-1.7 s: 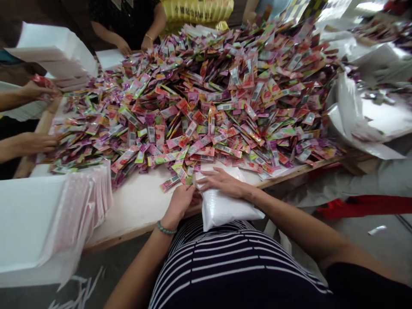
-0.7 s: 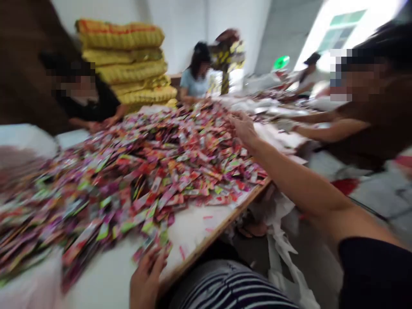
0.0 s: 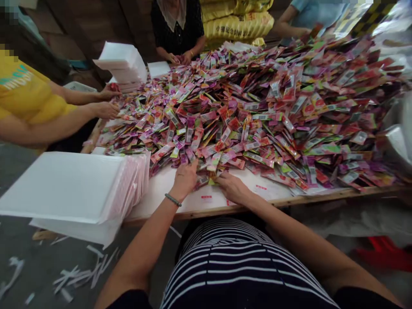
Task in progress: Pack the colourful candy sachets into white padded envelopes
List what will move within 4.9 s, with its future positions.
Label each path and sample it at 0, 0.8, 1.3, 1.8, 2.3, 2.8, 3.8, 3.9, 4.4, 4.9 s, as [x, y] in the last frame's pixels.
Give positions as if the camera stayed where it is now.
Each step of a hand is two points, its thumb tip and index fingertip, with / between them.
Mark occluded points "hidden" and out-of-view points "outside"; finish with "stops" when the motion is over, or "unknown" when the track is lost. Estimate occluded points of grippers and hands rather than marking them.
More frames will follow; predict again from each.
bunch of colourful candy sachets: [205, 178] [203, 179] [188, 183] [181, 183] [187, 185] [183, 176] [197, 179] [195, 181] [196, 179] [203, 173]
left hand: [192, 174]/[197, 162] [203, 188]/[200, 184] [189, 190]/[189, 186] [186, 180]/[186, 180] [200, 187]/[192, 185] [185, 182]/[181, 175] [206, 186]/[200, 183] [204, 187]/[200, 180] [205, 188]/[199, 181] [213, 180]/[208, 172]
right hand: [222, 186]/[215, 186] [236, 178]/[230, 180] [219, 164]/[217, 164] [183, 202]/[179, 195] [203, 182]/[195, 179] [233, 171]/[226, 173] [202, 181]/[206, 185] [201, 181]/[209, 185] [238, 175]/[235, 173] [210, 172]/[212, 174]

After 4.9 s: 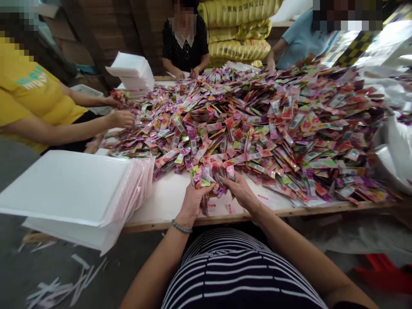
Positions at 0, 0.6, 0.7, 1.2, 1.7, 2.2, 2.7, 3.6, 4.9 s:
white padded envelope: [66, 185] [66, 185] [66, 185] [68, 200] [163, 178] [184, 172] [189, 162] [200, 164] [191, 218]
bunch of colourful candy sachets: [209, 179] [209, 188] [211, 192] [214, 194] [225, 184] [221, 185] [217, 181] hidden hidden
left hand: [218, 185]/[212, 177] [198, 181]/[217, 178] [205, 186]/[220, 185] [109, 205]/[107, 196] [173, 194]/[177, 191] [203, 181]/[203, 181] [217, 187]/[218, 190] [201, 142]/[189, 149] [228, 221]/[223, 214]
right hand: [215, 177]/[216, 180] [206, 202]/[204, 186] [206, 204]/[206, 191] [223, 201]/[212, 186] [228, 192]/[226, 177] [228, 198]/[217, 179] [224, 193]/[218, 190] [224, 126]/[224, 128] [239, 185]/[236, 179]

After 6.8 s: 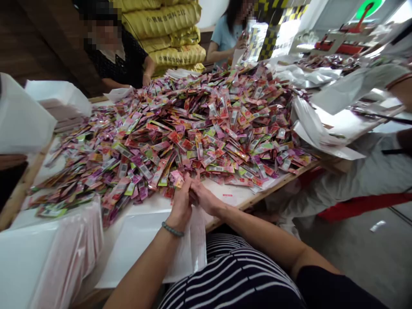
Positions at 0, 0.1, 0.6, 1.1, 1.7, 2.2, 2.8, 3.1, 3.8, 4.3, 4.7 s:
white padded envelope: [151, 249] [151, 249] [151, 249] [151, 249] [151, 249] [151, 249] [151, 249] [151, 249] [151, 249] [150, 241] [163, 235]
bunch of colourful candy sachets: hidden [185, 186] [180, 187] [191, 181] [196, 182] [182, 189] [176, 194] [187, 191] [212, 205] [192, 219] hidden

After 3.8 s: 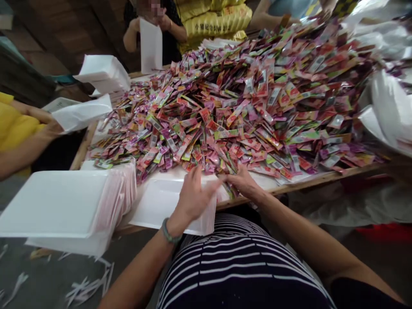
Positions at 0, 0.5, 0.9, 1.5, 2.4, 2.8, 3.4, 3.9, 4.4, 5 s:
white padded envelope: [173, 204] [169, 199] [181, 195] [172, 169] [191, 161] [198, 162] [215, 170] [221, 200] [222, 205] [219, 199]
bunch of colourful candy sachets: [229, 182] [206, 191] hidden hidden [194, 164] [204, 166] hidden hidden hidden hidden
right hand: [218, 176]/[220, 172] [219, 195]/[204, 185] [201, 196]/[200, 196] [166, 130]/[149, 122] [197, 182]/[192, 162] [207, 186]/[204, 171] [206, 198]/[211, 184] [218, 171]/[229, 171] [204, 160]/[201, 159] [272, 181]/[274, 177]

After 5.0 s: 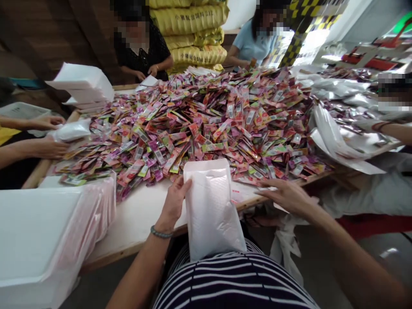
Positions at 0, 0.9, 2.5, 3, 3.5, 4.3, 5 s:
white padded envelope: [212, 210] [216, 216] [209, 215] [247, 195] hidden hidden hidden
left hand: [194, 180]/[194, 175] [184, 200]/[194, 189] [185, 194]/[183, 197] unknown
right hand: [258, 189]/[260, 185] [225, 185]/[219, 185] [195, 179]/[187, 176] [244, 179]/[240, 175] [304, 78]/[296, 89] [204, 190]/[201, 185] [197, 197]/[191, 199]

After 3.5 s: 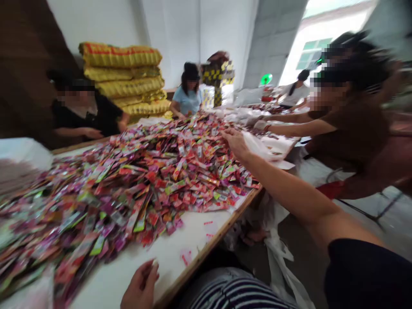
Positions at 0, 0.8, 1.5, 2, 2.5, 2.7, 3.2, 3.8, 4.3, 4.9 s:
bunch of colourful candy sachets: hidden hidden [139, 269] [132, 288] [135, 272] [135, 270] [120, 292] [120, 287] [119, 291] outside
left hand: [158, 263]/[155, 262] [151, 281]/[157, 268] [136, 263]/[135, 267] [128, 300]/[122, 298] [135, 280]/[134, 280] [143, 266]/[139, 268] [128, 269]/[126, 278] [133, 265]/[127, 267] [134, 270]/[130, 263] [124, 285]/[119, 279]
right hand: [221, 130]/[221, 136] [183, 238]/[178, 233] [177, 251]/[171, 256] [185, 238]/[182, 237] [195, 232]/[195, 229] [186, 238]/[186, 239] [187, 272]/[183, 265] [153, 227]/[153, 228] [140, 270]/[147, 266] [157, 241]/[166, 237]

